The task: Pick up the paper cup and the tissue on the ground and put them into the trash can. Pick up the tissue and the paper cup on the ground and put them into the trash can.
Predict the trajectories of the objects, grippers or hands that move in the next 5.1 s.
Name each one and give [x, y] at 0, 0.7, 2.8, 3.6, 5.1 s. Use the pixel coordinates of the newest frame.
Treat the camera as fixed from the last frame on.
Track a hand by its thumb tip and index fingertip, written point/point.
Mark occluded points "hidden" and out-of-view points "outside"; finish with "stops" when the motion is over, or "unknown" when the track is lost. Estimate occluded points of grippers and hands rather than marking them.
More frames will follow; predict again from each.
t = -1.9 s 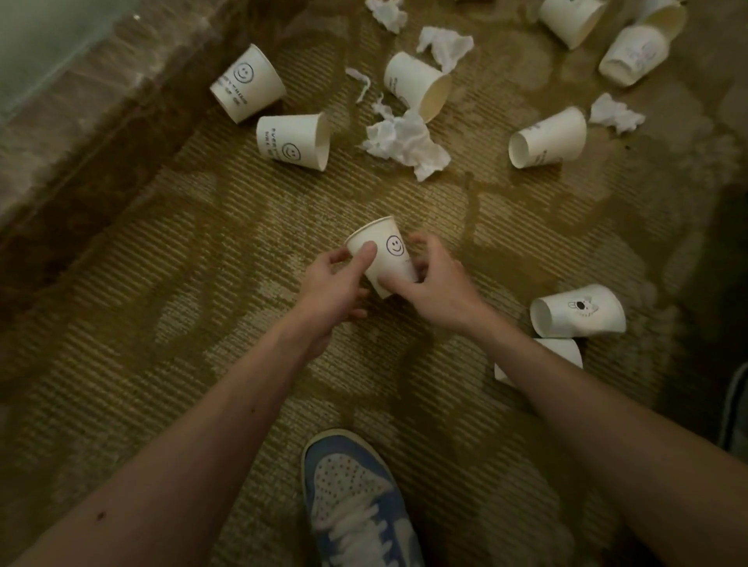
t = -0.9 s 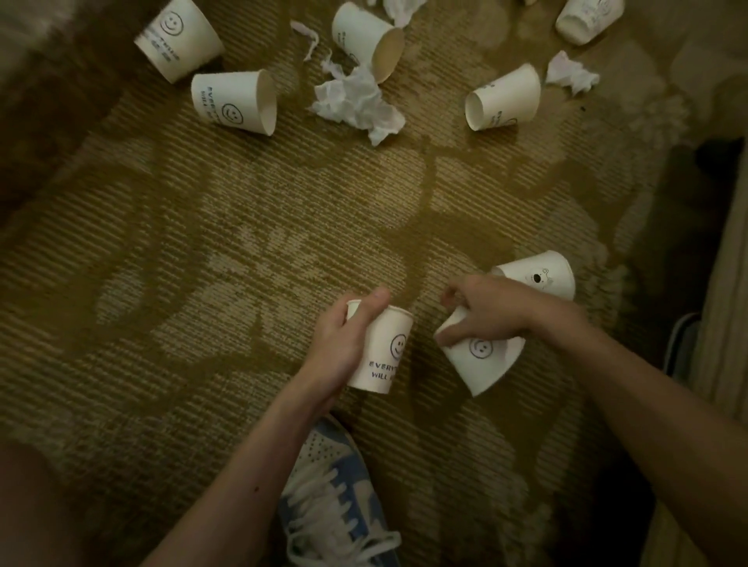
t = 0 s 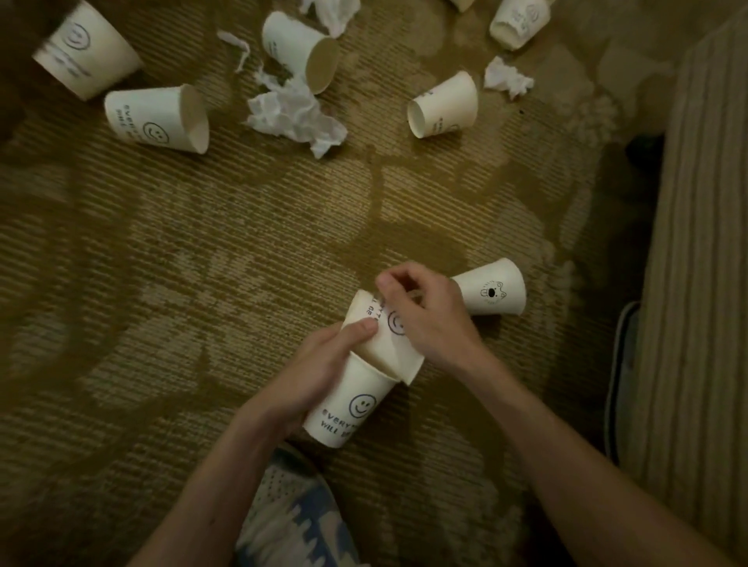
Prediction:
left hand: [375, 321]/[392, 338] [389, 317]/[388, 309] unknown
right hand: [380, 272]/[374, 285] [406, 280]/[424, 256] unknown

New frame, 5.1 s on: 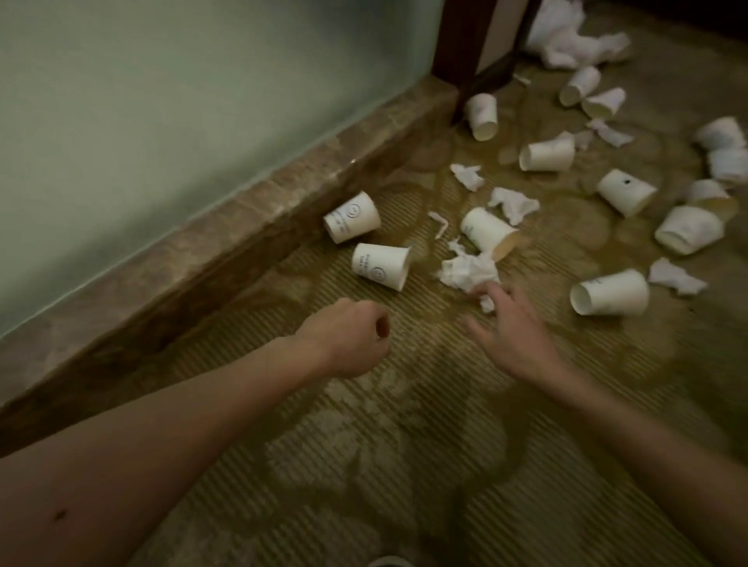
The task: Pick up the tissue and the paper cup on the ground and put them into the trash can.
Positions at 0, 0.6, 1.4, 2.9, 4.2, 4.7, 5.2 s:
large crumpled tissue: [469, 274] [458, 267] [449, 273] [408, 238] [353, 291] [113, 356] hidden
smiley paper cup: [381, 265] [381, 265] [381, 265] [381, 265] [377, 272] [163, 317] hidden
left hand: [390, 340]/[389, 338] [436, 288]/[439, 268] [466, 249]/[465, 285] [409, 199]/[415, 232] [365, 238]/[357, 261] [171, 284]/[195, 312] unknown
right hand: [459, 316]/[465, 295] [458, 282]/[457, 271] [449, 286]/[433, 284] [444, 246]/[442, 258] [374, 264]/[384, 260] [175, 296]/[179, 307] unknown

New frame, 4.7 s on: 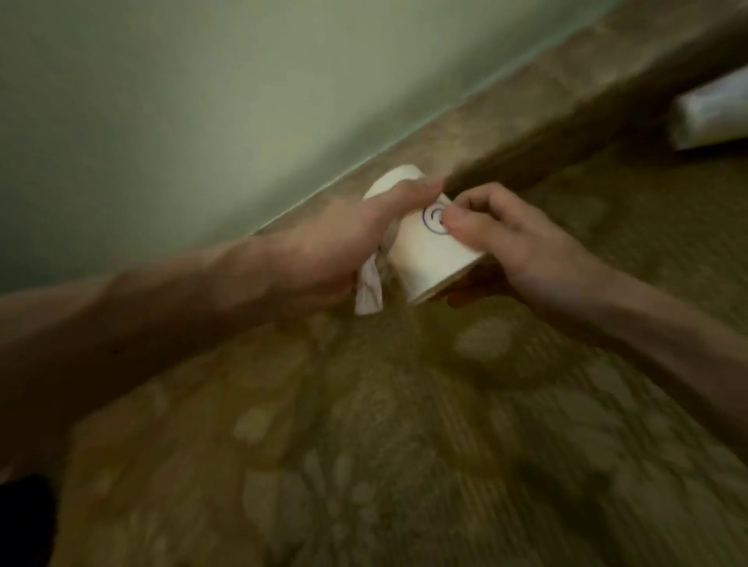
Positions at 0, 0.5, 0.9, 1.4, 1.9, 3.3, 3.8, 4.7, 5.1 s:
large crumpled tissue: [372, 281] outside outside outside outside hidden hidden hidden hidden
smiley paper cup: [423, 234] outside outside outside hidden hidden hidden hidden hidden
left hand: [437, 187]/[453, 230] outside outside outside outside outside outside outside outside
right hand: [442, 207]/[438, 220] outside outside outside outside outside outside outside outside

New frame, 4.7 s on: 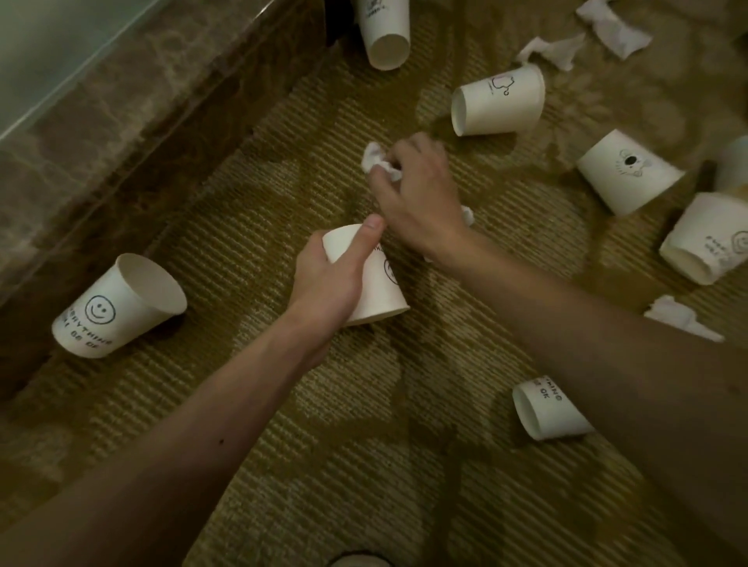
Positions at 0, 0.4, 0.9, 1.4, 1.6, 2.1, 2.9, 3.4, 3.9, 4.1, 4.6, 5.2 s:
smiley paper cup: [367, 274] [370, 297] [431, 323] [488, 371] [491, 381] [492, 429] hidden hidden hidden hidden hidden hidden
small crumpled tissue: [379, 161] [409, 210] [563, 260] [654, 330] [663, 331] [660, 371] hidden hidden hidden hidden hidden hidden
crumpled white tissue: [465, 216] [424, 230] [557, 278] hidden hidden hidden hidden hidden hidden hidden hidden hidden
crumpled white tissue: [681, 317] [681, 317] [681, 317] [670, 357] [665, 376] [651, 429] outside hidden hidden hidden hidden hidden
left hand: [376, 213]/[361, 234] [385, 242]/[367, 257] [456, 272]/[436, 281] [529, 330]/[499, 329] [525, 337]/[500, 342] [533, 386]/[508, 382] unknown
right hand: [376, 162]/[381, 171] [410, 228]/[424, 226] [557, 237]/[549, 266] [626, 322]/[656, 316] [644, 322]/[664, 331] [618, 341]/[602, 374] unknown

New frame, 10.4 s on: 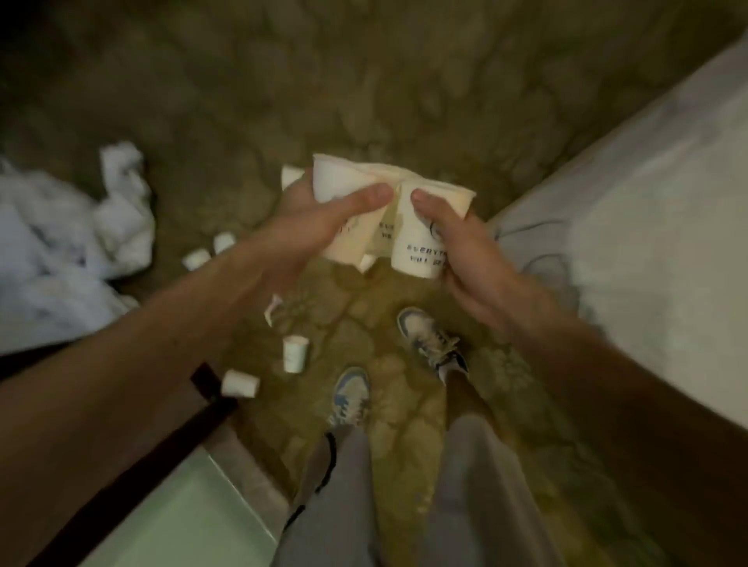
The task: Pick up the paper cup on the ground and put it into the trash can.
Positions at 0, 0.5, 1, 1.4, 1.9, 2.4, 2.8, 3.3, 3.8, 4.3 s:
smiley paper cup: [429, 228] hidden hidden hidden hidden hidden outside outside outside outside
koala paper cup: [348, 208] hidden hidden hidden hidden hidden outside outside outside outside
dented smiley paper cup: [389, 210] hidden hidden hidden hidden outside outside outside outside outside

